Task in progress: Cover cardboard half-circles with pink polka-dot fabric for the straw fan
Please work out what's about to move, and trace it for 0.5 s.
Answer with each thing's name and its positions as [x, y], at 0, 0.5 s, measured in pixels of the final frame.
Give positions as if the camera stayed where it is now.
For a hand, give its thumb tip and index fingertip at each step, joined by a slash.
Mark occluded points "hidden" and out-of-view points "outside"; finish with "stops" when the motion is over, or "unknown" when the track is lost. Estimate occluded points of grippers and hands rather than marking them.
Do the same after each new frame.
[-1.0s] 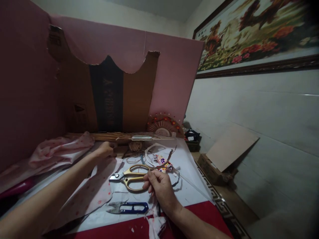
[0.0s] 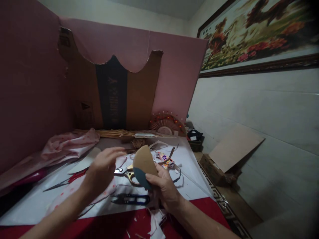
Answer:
left hand: [114, 160]/[125, 157] [116, 146]/[111, 146]

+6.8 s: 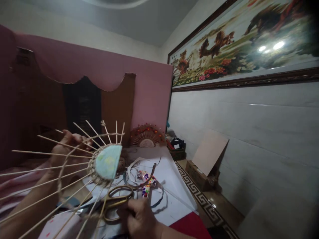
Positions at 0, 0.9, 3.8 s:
straw fan frame with stick spokes and green center: [102, 165] [126, 180] [113, 198]
left hand: [70, 132]/[79, 141] [112, 195]/[112, 190] [89, 216]/[110, 233]
right hand: [118, 211]/[116, 220] [140, 183]/[134, 183] [130, 202]/[117, 214]

